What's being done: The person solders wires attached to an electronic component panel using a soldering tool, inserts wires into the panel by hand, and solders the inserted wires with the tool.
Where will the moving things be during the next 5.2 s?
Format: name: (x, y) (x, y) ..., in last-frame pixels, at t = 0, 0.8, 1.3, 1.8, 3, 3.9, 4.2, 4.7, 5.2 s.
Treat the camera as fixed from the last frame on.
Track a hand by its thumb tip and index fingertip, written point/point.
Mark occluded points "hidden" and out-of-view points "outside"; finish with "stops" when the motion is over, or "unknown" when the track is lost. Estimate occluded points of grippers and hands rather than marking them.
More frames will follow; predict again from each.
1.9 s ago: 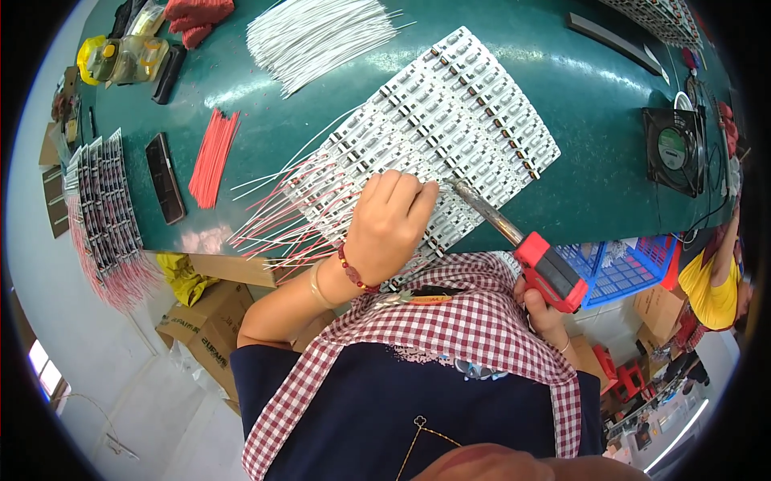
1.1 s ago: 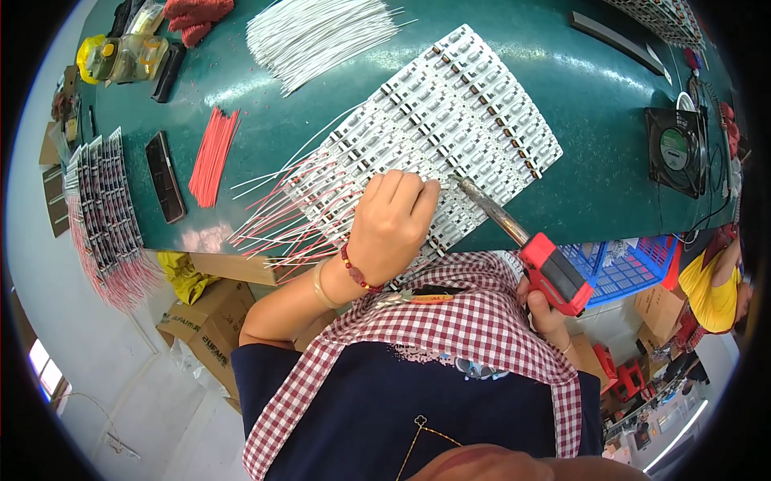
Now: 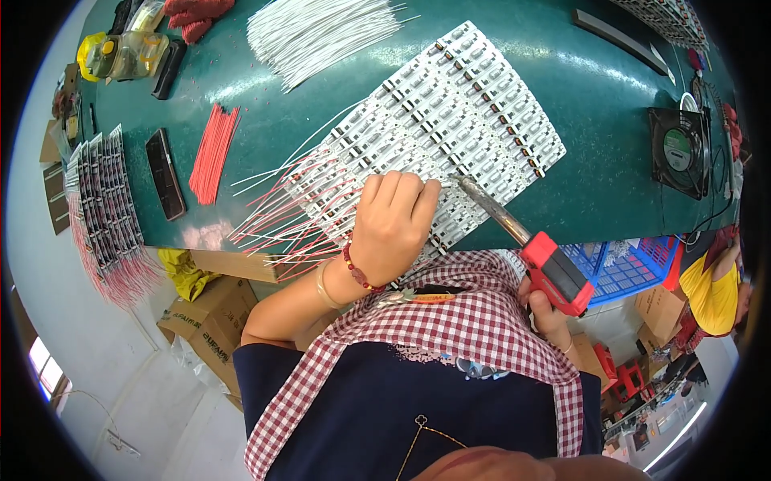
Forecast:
red soldering gun: (547, 263) (542, 261) (552, 263) (679, 272) (548, 264) (542, 270) (552, 273) (556, 278) (544, 277)
left hand: (421, 200)/(434, 183) (422, 200)/(433, 183) (422, 198)/(432, 182) (416, 200)/(427, 185) (423, 207)/(440, 191) (428, 204)/(442, 190) (428, 204)/(440, 190) (428, 211)/(444, 197) (431, 214)/(450, 201)
right hand: (522, 293)/(519, 283) (519, 294)/(519, 283) (522, 295)/(520, 282) (663, 299)/(656, 252) (525, 291)/(523, 279) (520, 294)/(521, 285) (524, 299)/(523, 290) (531, 304)/(526, 295) (521, 300)/(521, 294)

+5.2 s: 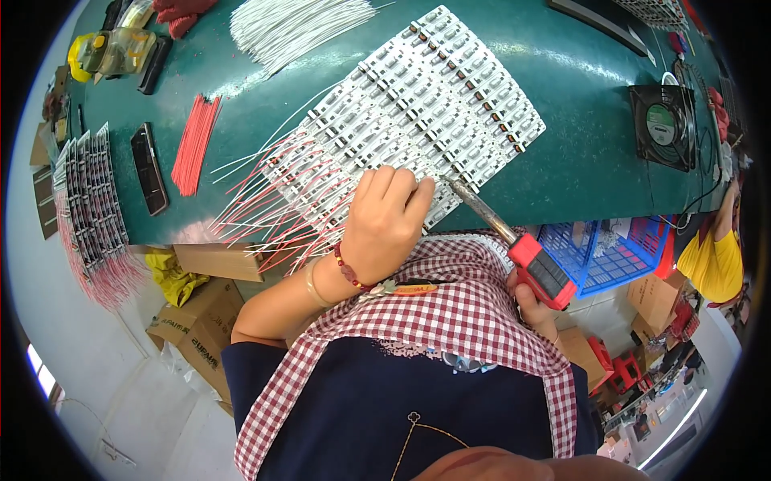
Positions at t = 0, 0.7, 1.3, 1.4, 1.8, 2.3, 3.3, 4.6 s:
red soldering gun: (532, 262) (543, 271) (535, 272) (539, 274) (536, 273) (544, 274) (544, 277) (607, 215)
left hand: (412, 198)/(430, 183) (416, 200)/(432, 187) (423, 200)/(435, 191) (423, 200)/(435, 191) (425, 200)/(434, 192) (425, 197)/(432, 192) (430, 193)/(434, 192) (226, 116)/(218, 113)
right hand: (510, 286)/(510, 281) (520, 295)/(515, 290) (512, 295)/(510, 291) (515, 297)/(512, 292) (514, 297)/(511, 290) (522, 297)/(517, 289) (521, 300)/(516, 292) (600, 243)/(576, 208)

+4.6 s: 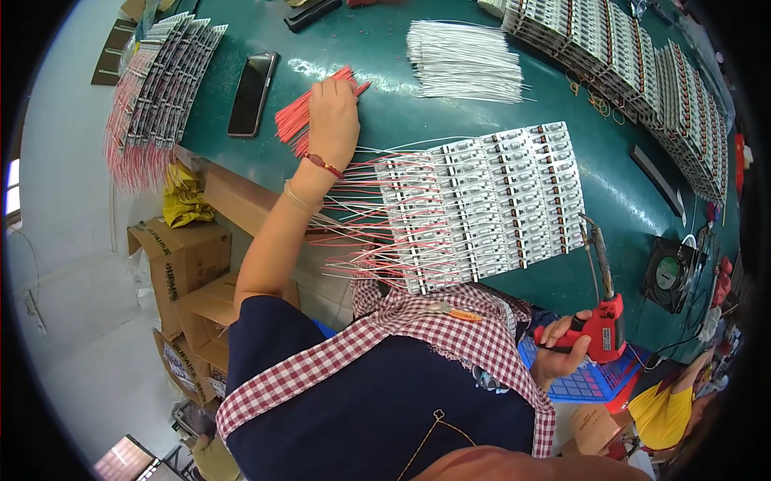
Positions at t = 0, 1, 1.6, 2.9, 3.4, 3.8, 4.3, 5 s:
red soldering gun: (604, 322) (613, 310) (623, 301) (569, 240) (553, 242) (545, 246) (544, 250) (553, 255)
small bunch of red wires: (343, 82) (350, 59) (394, 66) (434, 145) (426, 150) stops
left hand: (354, 97)/(350, 91) (349, 64)/(368, 59) (387, 72)/(397, 65) (455, 155)/(479, 144) (452, 160)/(472, 145) stops
right hand: (591, 340)/(583, 309) (600, 327)/(591, 303) (611, 322)/(599, 291) (559, 264)/(545, 248) (533, 264)/(528, 255) (527, 271)/(520, 278) (512, 277)/(519, 270) (521, 281)/(526, 272)

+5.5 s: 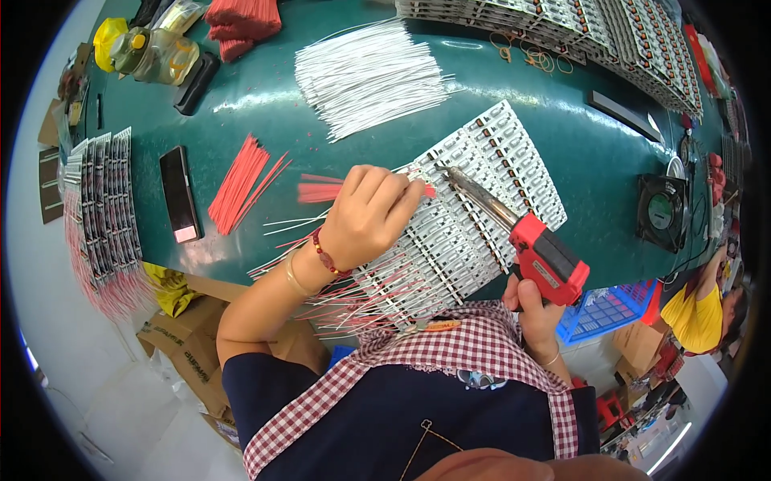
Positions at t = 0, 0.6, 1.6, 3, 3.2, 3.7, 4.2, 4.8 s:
red soldering gun: (538, 248) (539, 246) (575, 239) (527, 236) (506, 227) (490, 226) (484, 227) (573, 235)
small bunch of red wires: (361, 190) (347, 176) (356, 152) hidden hidden hidden hidden (371, 204)
left hand: (402, 200)/(420, 181) (382, 170)/(389, 162) (390, 149)/(392, 141) (482, 278)/(483, 269) (468, 272)/(468, 267) (459, 259)/(455, 260) (448, 262)/(447, 259) (397, 206)/(415, 190)
right hand: (522, 281)/(518, 256) (521, 278)/(516, 262) (558, 267)/(549, 255) (489, 279)/(510, 244) (477, 277)/(505, 231) (480, 281)/(504, 229) (476, 283)/(499, 231) (543, 268)/(547, 236)

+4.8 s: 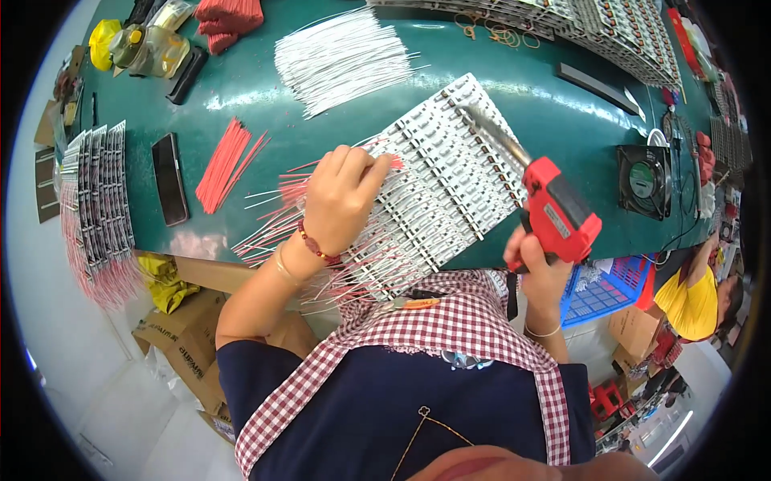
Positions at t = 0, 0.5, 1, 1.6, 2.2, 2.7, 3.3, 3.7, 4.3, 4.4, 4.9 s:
red soldering gun: (552, 202) (512, 218) (506, 224) (523, 226) (515, 236) (517, 238) (521, 242) (529, 248) (511, 251) (518, 252) (518, 251)
small bunch of red wires: (347, 176) (345, 173) (346, 176) (343, 175) (354, 185) (353, 182) (351, 181) (362, 192) (365, 200) stops
left hand: (372, 177)/(389, 161) (371, 171)/(388, 153) (379, 173)/(393, 155) (377, 174)/(391, 158) (386, 181)/(397, 163) (387, 179)/(397, 163) (387, 177)/(398, 163) (386, 190)/(405, 167) (391, 191)/(406, 173) stops
right hand: (522, 235)/(526, 205) (494, 253)/(489, 257) (486, 258)/(487, 255) (503, 259)/(502, 231) (496, 267)/(493, 263) (494, 267)/(490, 261) (502, 273)/(498, 251) (511, 279)/(501, 252) (494, 278)/(487, 273) (496, 281)/(488, 275) (499, 279)/(493, 257)

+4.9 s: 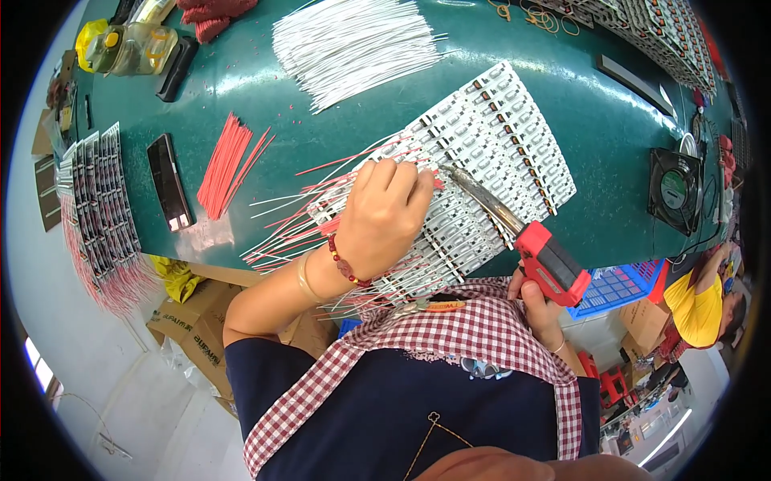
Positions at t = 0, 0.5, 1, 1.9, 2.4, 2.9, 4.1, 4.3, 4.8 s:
red soldering gun: (543, 255) (553, 258) (545, 257) (705, 313) (701, 296) (552, 252) (553, 264) (552, 268) (542, 265)
small bunch of red wires: (382, 204) (384, 204) (382, 203) (378, 186) (386, 179) (389, 205) (391, 203) (395, 211) (396, 215)
left hand: (409, 193)/(429, 174) (412, 190)/(428, 176) (410, 188)/(424, 174) (398, 176)/(412, 170) (405, 171)/(418, 159) (417, 197)/(431, 181) (423, 192)/(435, 182) (426, 205)/(438, 189) (425, 207)/(442, 192)
right hand: (522, 286)/(516, 258) (530, 291)/(518, 281) (523, 286)/(512, 280) (698, 306)/(702, 282) (686, 301)/(687, 270) (544, 282)/(531, 250) (531, 293)/(523, 276) (535, 296)/(526, 274) (521, 293)/(517, 285)

